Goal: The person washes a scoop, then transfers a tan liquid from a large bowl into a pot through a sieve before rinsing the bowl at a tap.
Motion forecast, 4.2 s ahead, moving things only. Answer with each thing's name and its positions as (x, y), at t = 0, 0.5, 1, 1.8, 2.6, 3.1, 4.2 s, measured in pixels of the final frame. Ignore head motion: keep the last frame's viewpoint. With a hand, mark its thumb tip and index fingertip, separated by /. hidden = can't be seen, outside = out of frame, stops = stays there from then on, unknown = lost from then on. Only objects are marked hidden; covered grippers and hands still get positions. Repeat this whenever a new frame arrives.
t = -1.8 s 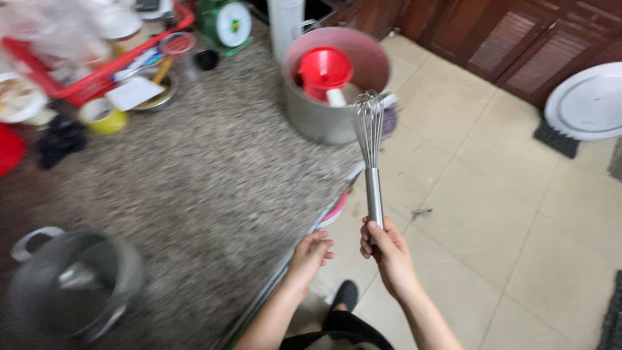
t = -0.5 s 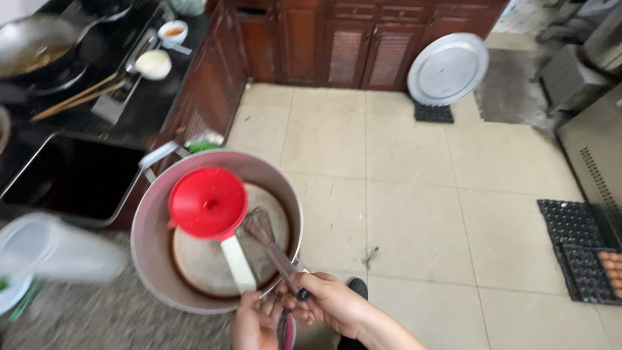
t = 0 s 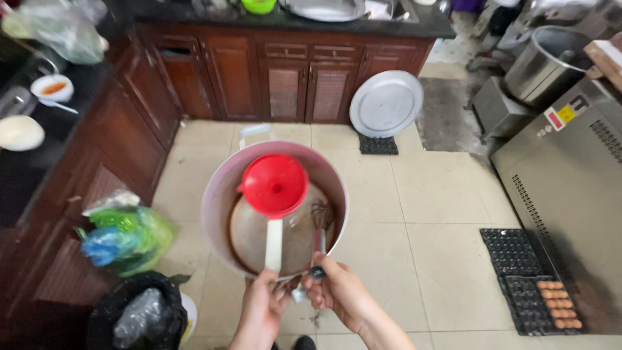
steel wire whisk: (320, 236) (324, 197) (331, 157) (361, 97) (460, 105) (445, 107) (445, 107)
large aluminium pot: (275, 211) (293, 140) (305, 101) (359, 45) (474, 63) (455, 76) (465, 93)
red plastic funnel: (275, 185) (289, 95) (305, 42) outside outside outside outside
red scoop with white handle: (275, 216) (283, 126) (299, 73) outside outside (445, 25) (445, 25)
left hand: (274, 273)/(278, 267) (278, 174)/(261, 164) (289, 108)/(276, 106) (332, 16)/(332, 18) outside (443, 17)/(445, 20) (432, 4)/(438, 2)
right hand: (319, 253)/(309, 271) (313, 166)/(306, 176) (321, 103)/(326, 106) (374, 23)/(390, 15) (457, 31)/(481, 26) (464, 32)/(482, 33) (454, 19)/(461, 12)

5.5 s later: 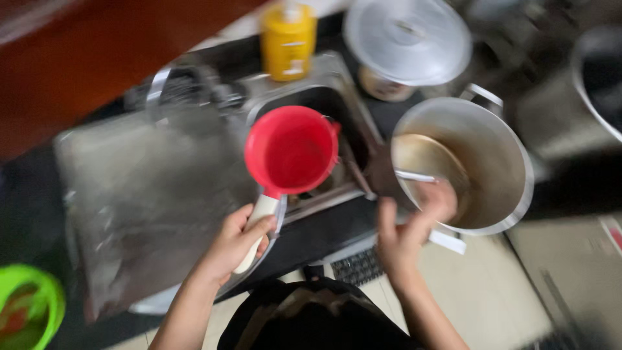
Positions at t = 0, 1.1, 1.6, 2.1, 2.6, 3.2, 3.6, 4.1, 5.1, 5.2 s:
red scoop with white handle: (292, 151) (189, 96) (197, 103) (194, 103) (189, 95) (178, 101) (179, 101) (179, 89) (170, 97) (170, 99)
metal tap handle: (229, 97) (250, 82) (176, 58) (176, 58) (176, 58) (176, 58) (176, 58) (176, 58) (237, 67) (242, 69)
left hand: (273, 220)/(273, 223) (181, 129)/(191, 131) (199, 145)/(199, 133) (183, 136)/(189, 137) (185, 135)/(192, 130) (175, 136)/(178, 132) (166, 132)/(174, 136) (156, 135)/(171, 129) (163, 144)/(172, 140) (162, 145)/(171, 140)
right hand: (389, 208)/(418, 191) (293, 84)/(296, 85) (222, 64)/(207, 69) (226, 101)/(224, 103) (218, 85)/(216, 87) (210, 115)/(208, 113) (212, 88)/(205, 84) (218, 78)/(195, 83) (267, 77)/(268, 70) (269, 74)/(271, 70)

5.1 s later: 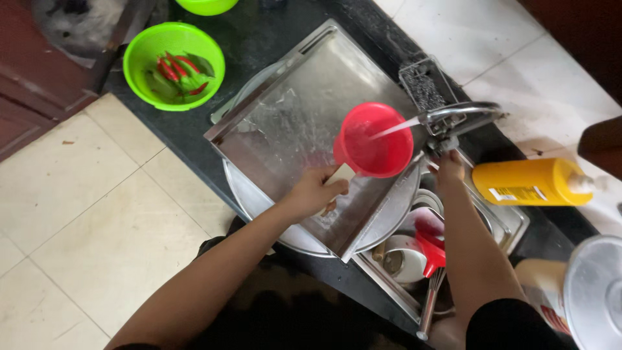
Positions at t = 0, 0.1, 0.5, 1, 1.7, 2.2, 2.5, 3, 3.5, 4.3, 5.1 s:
red scoop with white handle: (374, 141) (374, 144) (399, 155) outside outside outside outside outside outside outside outside
metal tap handle: (446, 146) (448, 150) (450, 156) outside stops
left hand: (345, 185)/(350, 181) (345, 186)/(350, 182) (364, 198)/(367, 199) outside outside outside outside outside outside outside outside
right hand: (442, 148)/(447, 141) (446, 148)/(448, 143) (456, 156)/(448, 156) outside outside outside outside outside outside outside outside

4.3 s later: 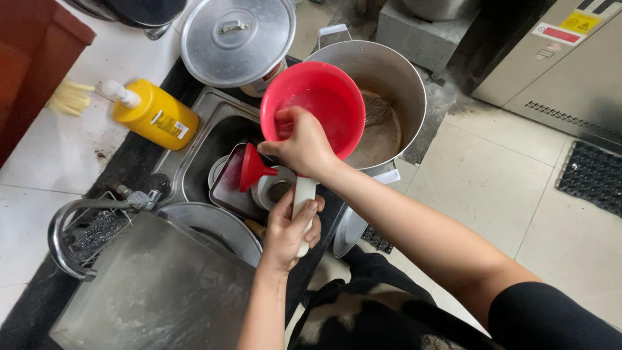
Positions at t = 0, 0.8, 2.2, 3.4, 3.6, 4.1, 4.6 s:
steel wire whisk: (373, 113) (373, 113) (373, 113) (373, 113) (373, 113) (373, 113) (364, 133)
red scoop with white handle: (313, 110) (315, 109) (339, 125) (333, 123) (336, 127) (345, 124) (334, 127)
left hand: (315, 202)/(316, 183) (318, 202)/(321, 184) (343, 197)/(344, 185) (336, 195)/(338, 184) (338, 203)/(339, 182) (331, 197)/(332, 177) (327, 184)/(312, 154)
right hand: (263, 150)/(278, 118) (265, 147)/(276, 116) (297, 118)/(310, 135) (292, 81)/(294, 100) (302, 79)/(315, 102) (317, 136)/(319, 152) (364, 138)/(366, 128)

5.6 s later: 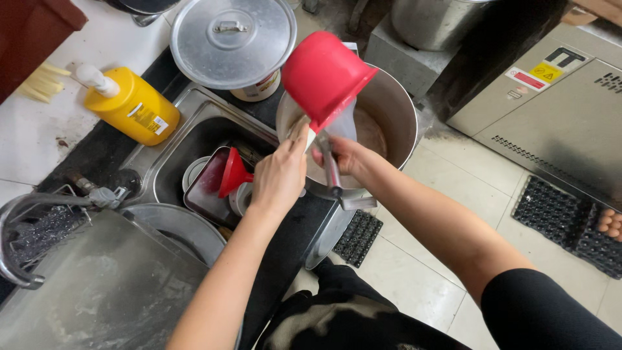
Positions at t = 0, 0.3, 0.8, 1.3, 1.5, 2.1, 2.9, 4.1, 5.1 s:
steel wire whisk: (328, 156) (343, 161) (346, 150) (268, 178) (228, 195) (210, 215) (212, 218) (237, 222) (224, 227)
large aluminium pot: (350, 126) (350, 126) (350, 126) (350, 126) (350, 126) (350, 126) (350, 126) (420, 189) (355, 166)
red scoop with white handle: (327, 78) (345, 92) (224, 110) (199, 146) (179, 169) (152, 197) (154, 210) (185, 206) (173, 221)
left hand: (304, 153)/(303, 120) (294, 159)/(311, 127) (258, 190)/(256, 191) (253, 230)/(243, 216) (240, 249)/(233, 233) (225, 257)/(205, 257) (223, 256)/(208, 256) (245, 261)/(229, 258) (236, 264)/(224, 259)
right hand: (326, 137)/(317, 144) (339, 132)/(330, 143) (340, 139)/(335, 142) (268, 172)/(268, 165) (235, 197)/(235, 185) (236, 217)/(231, 205) (375, 144)/(402, 131) (438, 262)/(430, 263) (391, 229)/(384, 233)

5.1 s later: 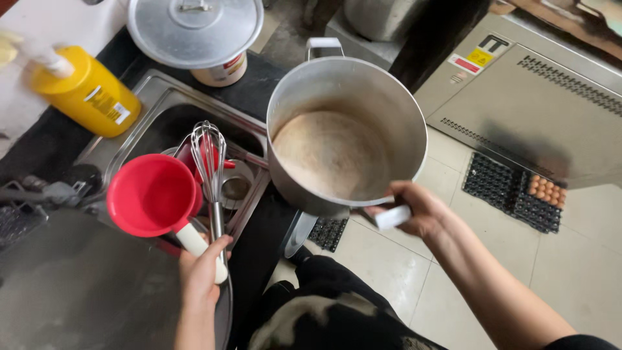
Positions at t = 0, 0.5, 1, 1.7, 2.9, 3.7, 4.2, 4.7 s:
steel wire whisk: (215, 199) (203, 206) (179, 212) (163, 231) (135, 193) (99, 81) outside outside
large aluminium pot: (346, 134) (322, 106) (302, 58) (260, 62) outside outside (128, 30) (7, 200)
red scoop with white handle: (154, 195) (133, 206) (101, 219) (76, 239) (51, 192) (20, 73) outside outside
left hand: (228, 238)/(213, 233) (220, 244)/(202, 244) (199, 254)/(185, 252) (184, 275)/(167, 274) (156, 234)/(144, 237) (116, 117)/(103, 121) (18, 165)/(10, 174) outside
right hand: (383, 193)/(373, 199) (365, 171)/(378, 132) (331, 136)/(385, 94) (287, 148)/(333, 99) (244, 87)/(249, 27) (241, 30)/(257, 2) (183, 82)/(185, 72) (93, 186)/(90, 185)

